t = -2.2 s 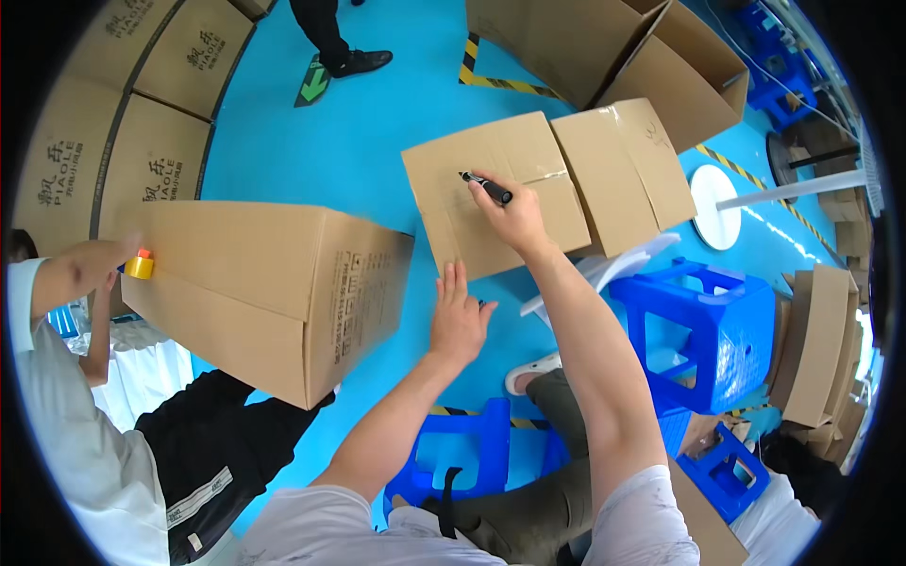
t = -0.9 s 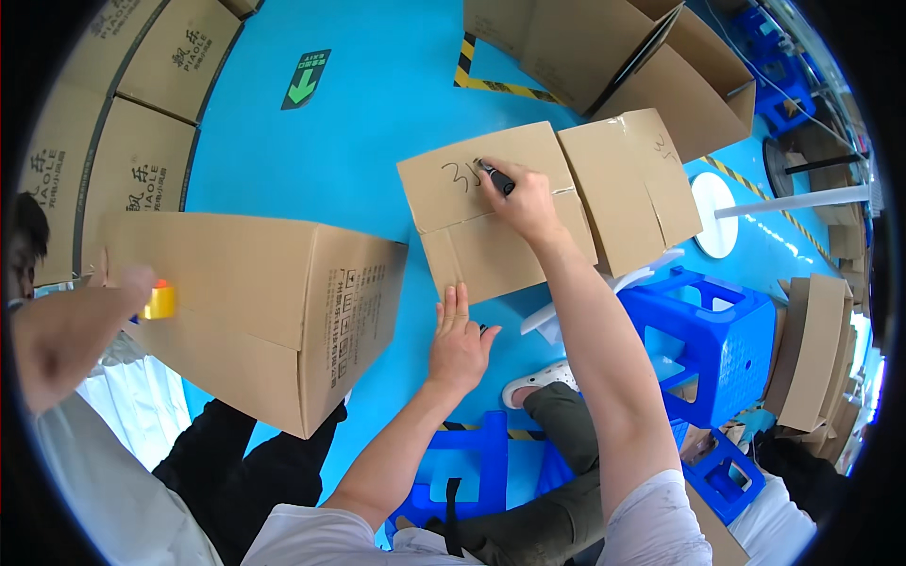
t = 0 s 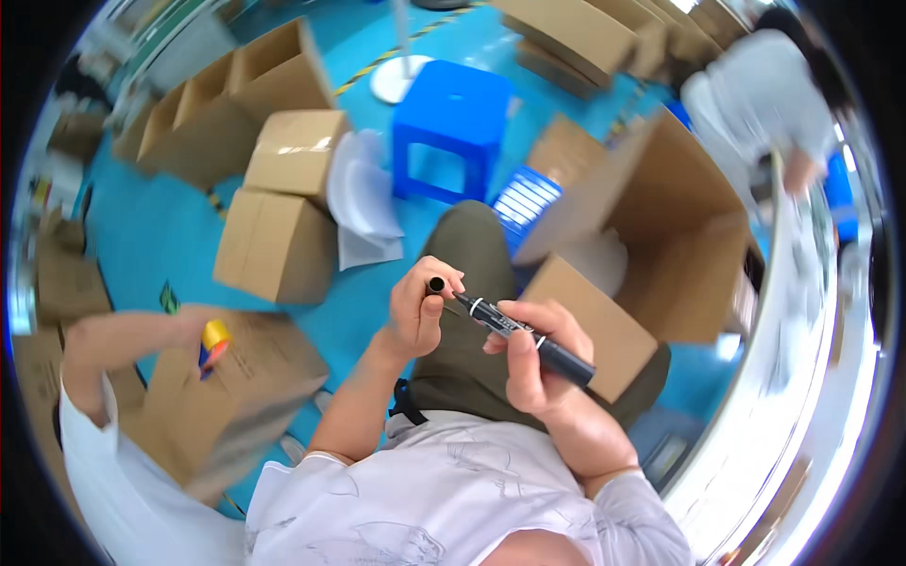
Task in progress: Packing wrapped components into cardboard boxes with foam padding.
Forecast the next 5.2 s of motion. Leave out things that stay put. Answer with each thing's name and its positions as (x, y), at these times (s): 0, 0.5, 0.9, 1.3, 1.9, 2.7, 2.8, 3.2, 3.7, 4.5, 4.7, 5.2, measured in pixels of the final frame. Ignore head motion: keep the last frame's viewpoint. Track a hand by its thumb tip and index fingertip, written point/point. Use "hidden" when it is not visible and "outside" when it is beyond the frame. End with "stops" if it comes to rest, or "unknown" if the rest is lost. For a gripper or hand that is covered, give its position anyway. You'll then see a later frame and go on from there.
black marker pen: (527, 340) (602, 378) (634, 414) (678, 525) (673, 535) hidden hidden hidden hidden (683, 528) stops
large open cardboard box: (644, 255) (644, 255) (644, 255) (644, 255) (644, 241) (643, 237) (640, 241) (631, 241) (649, 241) (631, 226) (635, 234) (643, 237)
component in white foam sleeve: hidden hidden (782, 348) (782, 348) (782, 348) (795, 355) (796, 347) (716, 325) (590, 210) (549, 200) (583, 218) (583, 218)
component in white foam sleeve: hidden hidden hidden hidden hidden hidden hidden (797, 333) (797, 333) (797, 333) (797, 333) (791, 350)
left hand: (441, 296)/(448, 286) (592, 375)/(587, 358) (634, 409)/(640, 398) (639, 437)/(655, 427) (590, 329)/(609, 293) (590, 326)/(605, 294) (595, 328)/(608, 295) (595, 332)/(609, 301) (603, 348)/(624, 312) (589, 348)/(617, 311) (581, 332)/(605, 295) (586, 334)/(605, 298)
right hand: (513, 327)/(506, 307) (637, 386)/(634, 382) (667, 428)/(650, 421) (686, 523)/(703, 511) (700, 527)/(712, 513) (783, 359)/(786, 353) (789, 366)/(795, 353) (716, 346)/(734, 319) (568, 238)/(570, 236) (559, 223)/(559, 223) (619, 191)/(615, 186) (775, 342)/(787, 331)

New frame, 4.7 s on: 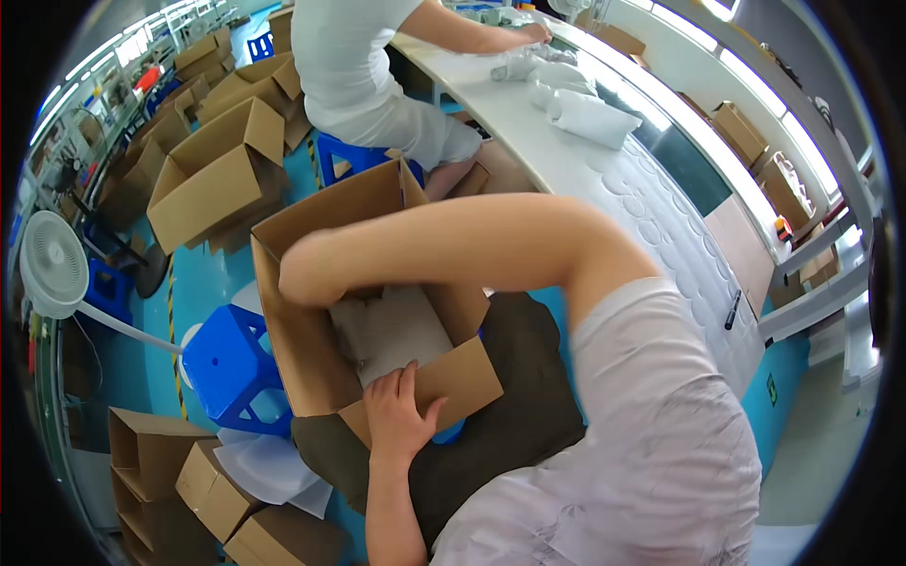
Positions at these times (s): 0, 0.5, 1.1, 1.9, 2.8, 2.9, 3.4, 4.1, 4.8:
large open cardboard box: (375, 304) (380, 298) (392, 297) (392, 297) (406, 288) (405, 285) (403, 279) (404, 287) (385, 296)
component in white foam sleeve: (592, 117) (613, 124) (616, 113) (473, 386) (395, 317) (392, 315) (397, 325) (399, 329) (380, 322)
left hand: (447, 398)/(421, 362) (451, 396)/(425, 362) (452, 381)/(427, 353) (423, 392)/(410, 361) (437, 396)/(405, 370) (438, 398)/(406, 372) (442, 400)/(409, 372) (444, 403)/(410, 377) (410, 390)/(392, 380)
right hand: (338, 287)/(334, 285) (597, 139)/(593, 119) (614, 124)/(617, 106) (527, 395)/(512, 358) (418, 299)/(419, 290) (414, 300)/(415, 292) (408, 301)/(404, 295) (383, 302)/(384, 298) (500, 185)/(503, 187)

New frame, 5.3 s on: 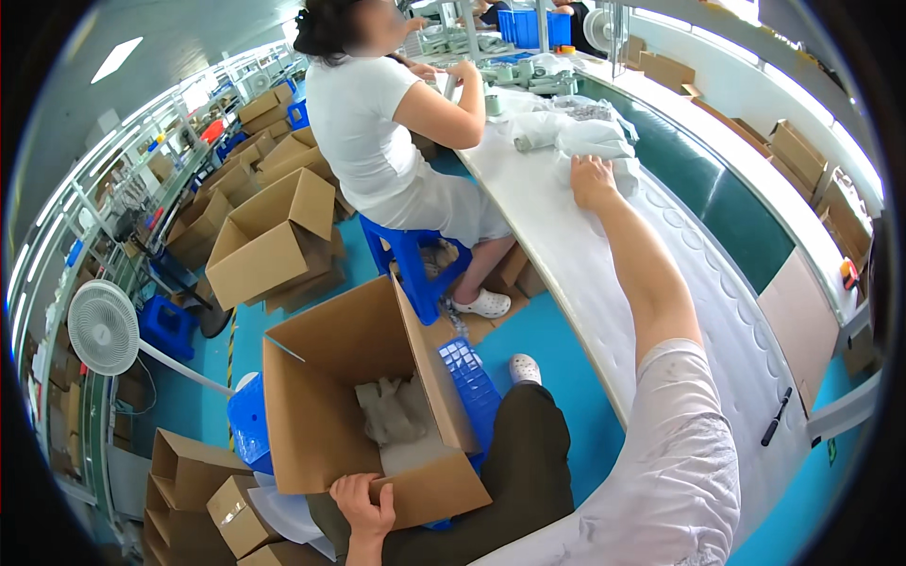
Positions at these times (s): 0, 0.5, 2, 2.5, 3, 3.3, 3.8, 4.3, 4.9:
component in white foam sleeve: (612, 174) (595, 151) (393, 436) (441, 396) (446, 383) (436, 388) (417, 399) stops
component in white foam sleeve: (592, 139) (592, 139) (592, 139) (592, 139) (592, 139) (592, 139) (592, 139) (594, 180) (446, 266)
left hand: (392, 484)/(378, 479) (394, 480)/(382, 474) (389, 487)/(357, 456) (414, 500)/(387, 473) (421, 497)/(391, 467) (415, 499)/(387, 470) (414, 493)/(384, 465) (412, 497)/(383, 471) (410, 490)/(382, 467)
right hand: (587, 181)/(582, 157) (606, 181)/(611, 168) (410, 456)/(439, 451) (446, 419)/(445, 407) (448, 415)/(451, 412) (410, 408)/(411, 404) (480, 226)/(488, 220) (592, 185)/(583, 173) (415, 218)/(437, 193)

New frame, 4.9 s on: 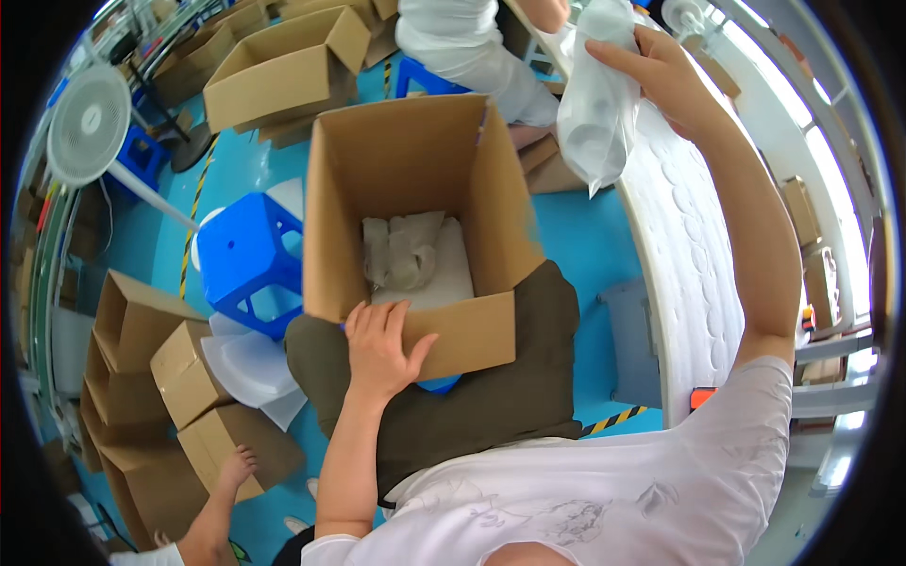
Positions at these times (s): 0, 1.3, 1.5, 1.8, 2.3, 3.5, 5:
large open cardboard box: (420, 233) (418, 221) (456, 198) (423, 215) (433, 228) (429, 224) (416, 233)
component in white foam sleeve: (597, 99) (449, 266) (488, 241) (449, 255) stops
orange and blue tape dispenser: (702, 399) (702, 399) (702, 399) (702, 399) hidden (747, 323) (727, 329)
component in white foam sleeve: (650, 90) (650, 90) (650, 90) (650, 90) (650, 90) (650, 90) (598, 128)
left hand: (427, 336)/(404, 303) (440, 346)/(411, 309) (464, 344)/(436, 298) (437, 341)/(409, 303) (428, 336)/(410, 299) (416, 331)/(396, 302) (440, 341)/(407, 305)
right hand: (589, 51)/(591, 47) (438, 242)/(441, 240) (486, 207)/(488, 208) (406, 229)/(411, 232) (543, 122)/(541, 124) (727, 329)/(741, 342) (626, 69)/(620, 55)

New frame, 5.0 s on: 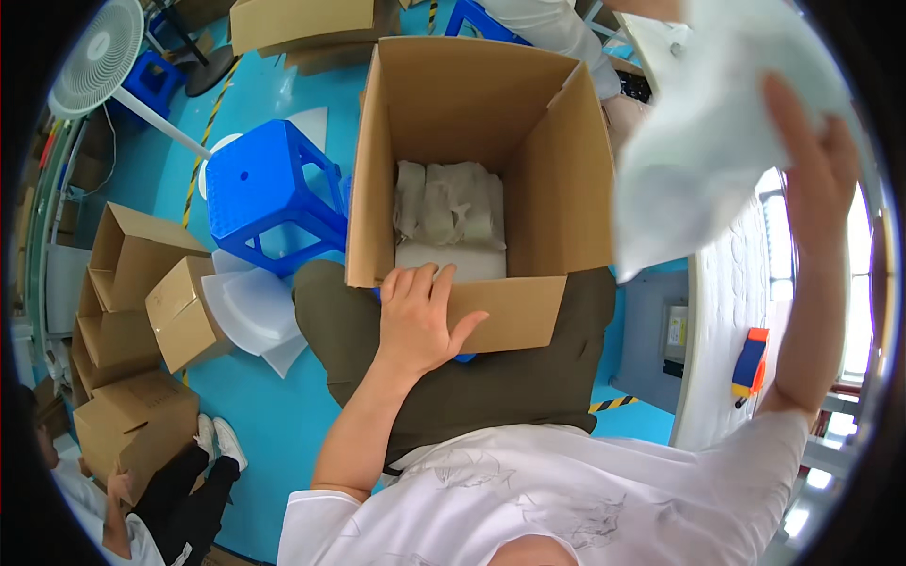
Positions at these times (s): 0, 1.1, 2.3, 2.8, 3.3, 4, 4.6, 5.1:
black marker pen: (742, 400) (742, 400) (742, 400) (742, 400) (742, 400) (742, 400) (743, 388) (764, 388)
component in white foam sleeve: (715, 141) (479, 152) (502, 190) (494, 192) (495, 196) stops
left hand: (483, 314)/(453, 269) (495, 319)/(466, 267) (490, 321)/(464, 269) (487, 326)/(461, 271) (465, 312)/(454, 265) (454, 291)/(441, 253) (452, 295)/(438, 259) (461, 298)/(447, 262)
right hand: (774, 107)/(759, 82) (487, 163)/(493, 151) (512, 212)/(516, 209) (498, 231)/(501, 228) (432, 194)/(432, 190) (741, 403)/(740, 409) (738, 380)/(737, 388) (765, 397)/(767, 395)

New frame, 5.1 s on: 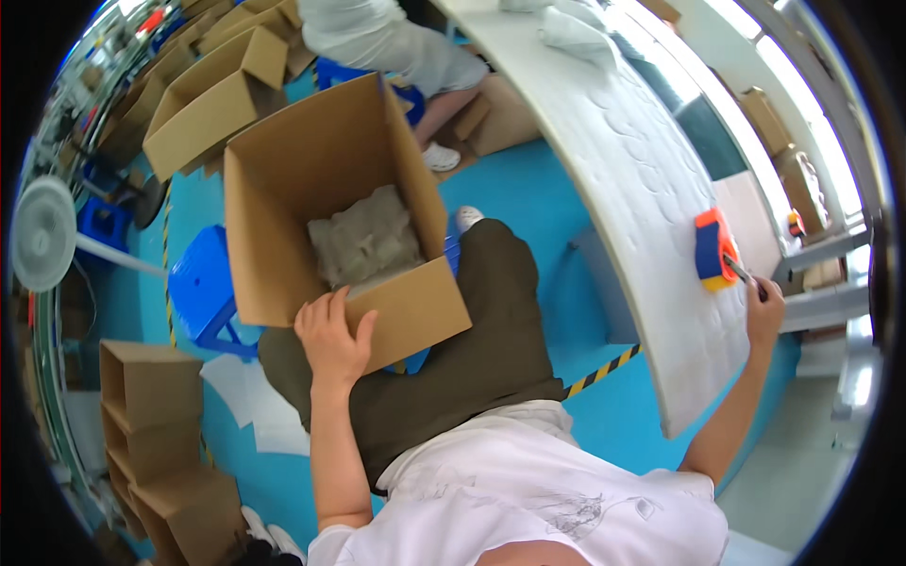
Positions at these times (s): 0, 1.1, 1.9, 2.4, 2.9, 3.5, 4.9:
large open cardboard box: (343, 226) (338, 218) (340, 221) (349, 221) (351, 216) (356, 208) (349, 227)
component in white foam sleeve: (578, 37) (570, 32) (531, 27) (286, 194) (321, 266) (367, 273) (343, 290)
left hand: (370, 316)/(347, 291) (398, 303)/(370, 298) (385, 301)/(366, 294) (366, 326)/(344, 308) (368, 327)/(346, 305) (373, 328)/(351, 303) (365, 325)/(344, 304)
right hand: (753, 281)/(755, 279) (589, 39)/(583, 24) outside (309, 173)/(309, 138) (335, 264)/(330, 233) (389, 285)/(399, 271) (365, 215)/(367, 209)

